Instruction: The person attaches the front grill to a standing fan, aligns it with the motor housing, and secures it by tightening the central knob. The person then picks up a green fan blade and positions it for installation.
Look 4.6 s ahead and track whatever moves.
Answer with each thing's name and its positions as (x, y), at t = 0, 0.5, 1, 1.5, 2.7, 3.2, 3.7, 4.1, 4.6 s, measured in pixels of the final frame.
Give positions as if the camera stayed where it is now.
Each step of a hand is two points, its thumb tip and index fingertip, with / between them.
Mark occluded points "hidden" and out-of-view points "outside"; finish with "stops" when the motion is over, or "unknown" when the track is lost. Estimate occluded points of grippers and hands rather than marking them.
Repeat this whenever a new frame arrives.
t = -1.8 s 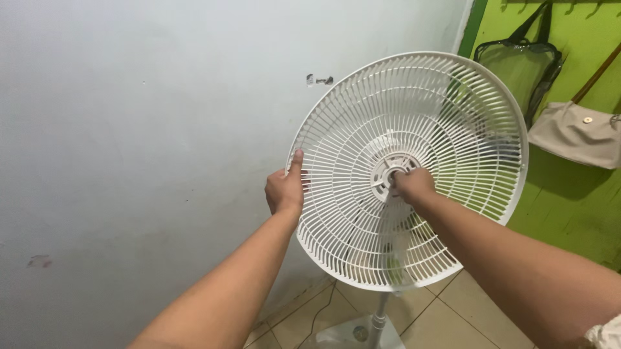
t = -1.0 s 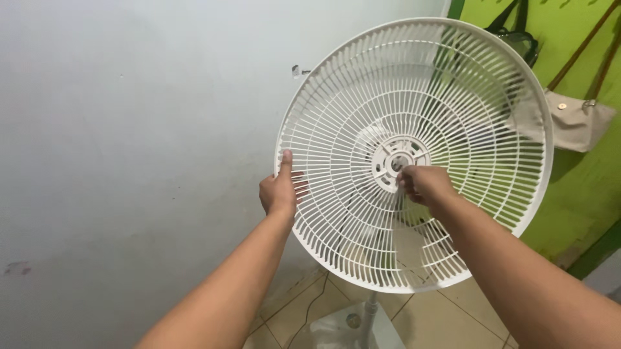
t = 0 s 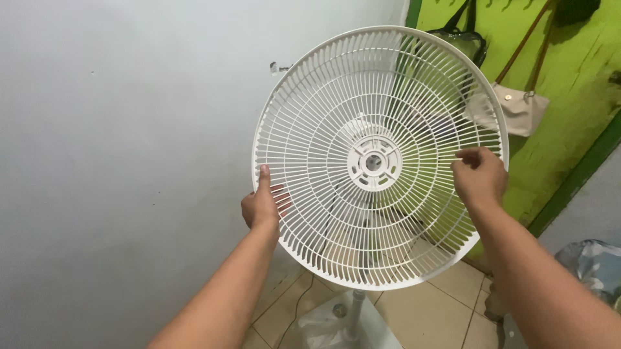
white round fan grill with center hole: (376, 161) (392, 167) (419, 177) (495, 210) (557, 235) (585, 242) (602, 249) (599, 245) (604, 240)
left hand: (265, 165)/(278, 189) (278, 168)/(290, 190) (305, 169)/(313, 193) (374, 175)/(374, 200) (416, 195)/(407, 232) (434, 195)/(418, 234) (445, 201)/(432, 234) (445, 197)/(433, 230) (444, 192)/(435, 223)
right hand: (458, 163)/(461, 155) (491, 180)/(501, 167) (541, 195)/(586, 181) (594, 238)/outside outside outside outside outside outside

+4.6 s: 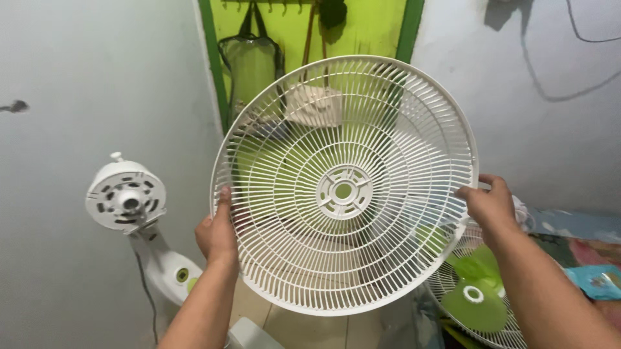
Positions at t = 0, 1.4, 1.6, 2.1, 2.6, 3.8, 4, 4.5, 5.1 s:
white round fan grill with center hole: (343, 189) (382, 161) (387, 157) (389, 155) (392, 160) (401, 162) (399, 159) (407, 158) (412, 159)
left hand: (227, 189)/(236, 217) (281, 180)/(288, 194) (286, 178)/(292, 194) (291, 171)/(301, 185) (297, 178)/(304, 192) (315, 178)/(321, 185) (311, 177)/(318, 184) (312, 171)/(319, 177) (312, 169)/(319, 174)
right hand: (459, 191)/(479, 177) (487, 197)/(488, 193) (488, 200)/(485, 195) (475, 224)/(469, 218) (480, 227)/(477, 223) (502, 216)/(497, 216) (498, 218)/(494, 217) (509, 216)/(516, 210) (513, 216)/(530, 210)

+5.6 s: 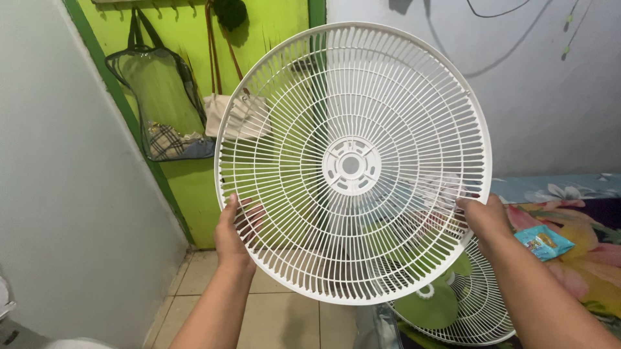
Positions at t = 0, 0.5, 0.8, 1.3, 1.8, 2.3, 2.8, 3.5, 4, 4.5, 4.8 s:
white round fan grill with center hole: (351, 165) (350, 169) (351, 178) (352, 174) (373, 169) (396, 197) (409, 212) (428, 236) (429, 246) (432, 249) (435, 251)
left hand: (232, 197)/(248, 200) (234, 199)/(249, 202) (240, 199)/(253, 206) (242, 188)/(255, 198) (270, 182)/(279, 191) (313, 210)/(317, 211) (333, 234)/(331, 232) (357, 253)/(355, 251) (363, 260)/(361, 261) (370, 263)/(367, 264) (378, 269)/(376, 270)
right hand: (460, 202)/(458, 198) (451, 225)/(447, 228) (453, 227)/(448, 226) (460, 228)/(450, 226) (461, 241)/(452, 240) (481, 261)/(475, 255) (487, 278)/(485, 273) (505, 308)/(502, 301) (505, 316)/(503, 308) (507, 314)/(500, 307) (499, 310)/(493, 305)

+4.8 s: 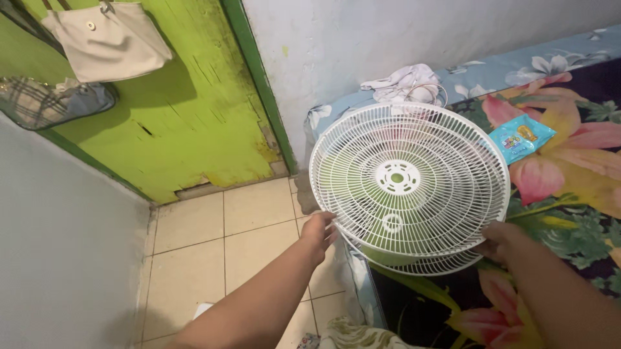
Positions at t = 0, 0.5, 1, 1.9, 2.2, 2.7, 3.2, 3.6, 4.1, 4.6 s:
left hand: (333, 216)/(333, 213) (335, 219)/(336, 218) (342, 220)/(345, 215) (337, 201)/(338, 191) (336, 199)/(336, 189) (346, 175)/(340, 162) (374, 113)/(358, 71) (372, 115)/(355, 74) (364, 124)/(346, 87) (366, 139)/(349, 102)
right hand: (477, 223)/(470, 217) (477, 237)/(474, 230) (475, 237)/(477, 233) (463, 203)/(479, 188) (471, 178)/(489, 159) (455, 165)/(471, 141) (425, 92)/(444, 52) (421, 98)/(439, 59) (428, 109)/(444, 69) (432, 126)/(449, 84)

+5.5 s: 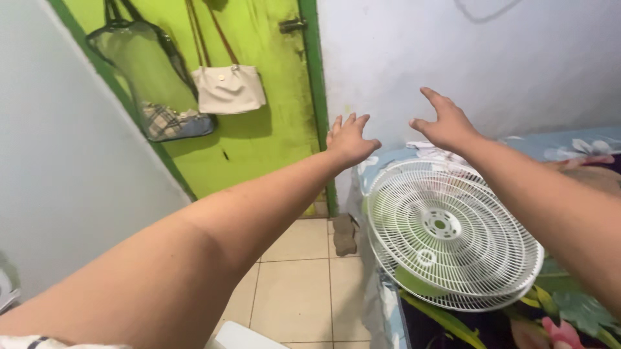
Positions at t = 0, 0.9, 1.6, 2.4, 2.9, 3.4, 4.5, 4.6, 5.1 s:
left hand: (378, 146)/(366, 115) (207, 139)/(186, 102) (72, 173)/(40, 140) outside outside outside (2, 297)/outside (1, 297)/outside outside
right hand: (413, 123)/(424, 88) (214, 107)/(212, 59) (76, 148)/(60, 96) (12, 219)/outside (16, 260)/(22, 232) outside/(26, 223) outside outside outside/(1, 244)

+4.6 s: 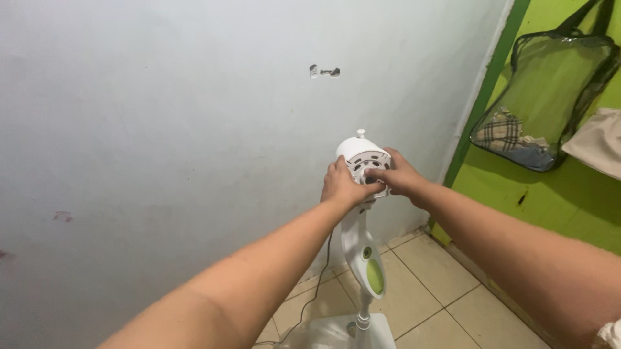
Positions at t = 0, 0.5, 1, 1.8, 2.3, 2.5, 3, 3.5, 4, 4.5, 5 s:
left hand: (382, 190)/(339, 157) (379, 189)/(342, 157) (380, 189)/(344, 151) (463, 195)/(451, 159) (508, 220)/(501, 185) (527, 231)/(520, 194) outside outside outside outside outside
right hand: (367, 173)/(383, 151) (368, 177)/(390, 153) (389, 173)/(401, 156) (483, 198)/(492, 180) (546, 235)/(558, 218) (568, 248)/(581, 232) outside outside outside outside outside

